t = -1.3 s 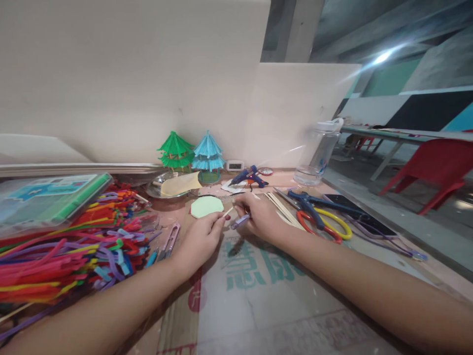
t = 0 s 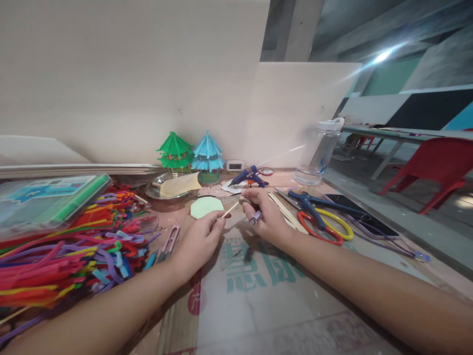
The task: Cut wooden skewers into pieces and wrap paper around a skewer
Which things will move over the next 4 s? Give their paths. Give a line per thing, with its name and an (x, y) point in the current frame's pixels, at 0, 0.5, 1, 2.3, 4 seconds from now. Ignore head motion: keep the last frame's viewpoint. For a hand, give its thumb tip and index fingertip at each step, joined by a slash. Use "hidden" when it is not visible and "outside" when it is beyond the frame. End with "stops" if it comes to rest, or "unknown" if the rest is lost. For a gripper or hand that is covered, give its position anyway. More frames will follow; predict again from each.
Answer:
wooden skewer: (230, 209) (228, 211) (222, 184) (234, 223) (259, 190)
purple pen: (255, 216) (246, 220) (257, 205) (283, 245) (288, 214)
left hand: (225, 217)/(232, 220) (226, 217)/(233, 222) (212, 198)/(218, 208) (232, 224)/(234, 233) (211, 254)/(216, 222)
right hand: (244, 206)/(242, 197) (238, 209)/(235, 202) (244, 199)/(240, 192) (256, 223)/(240, 218) (266, 200)/(265, 205)

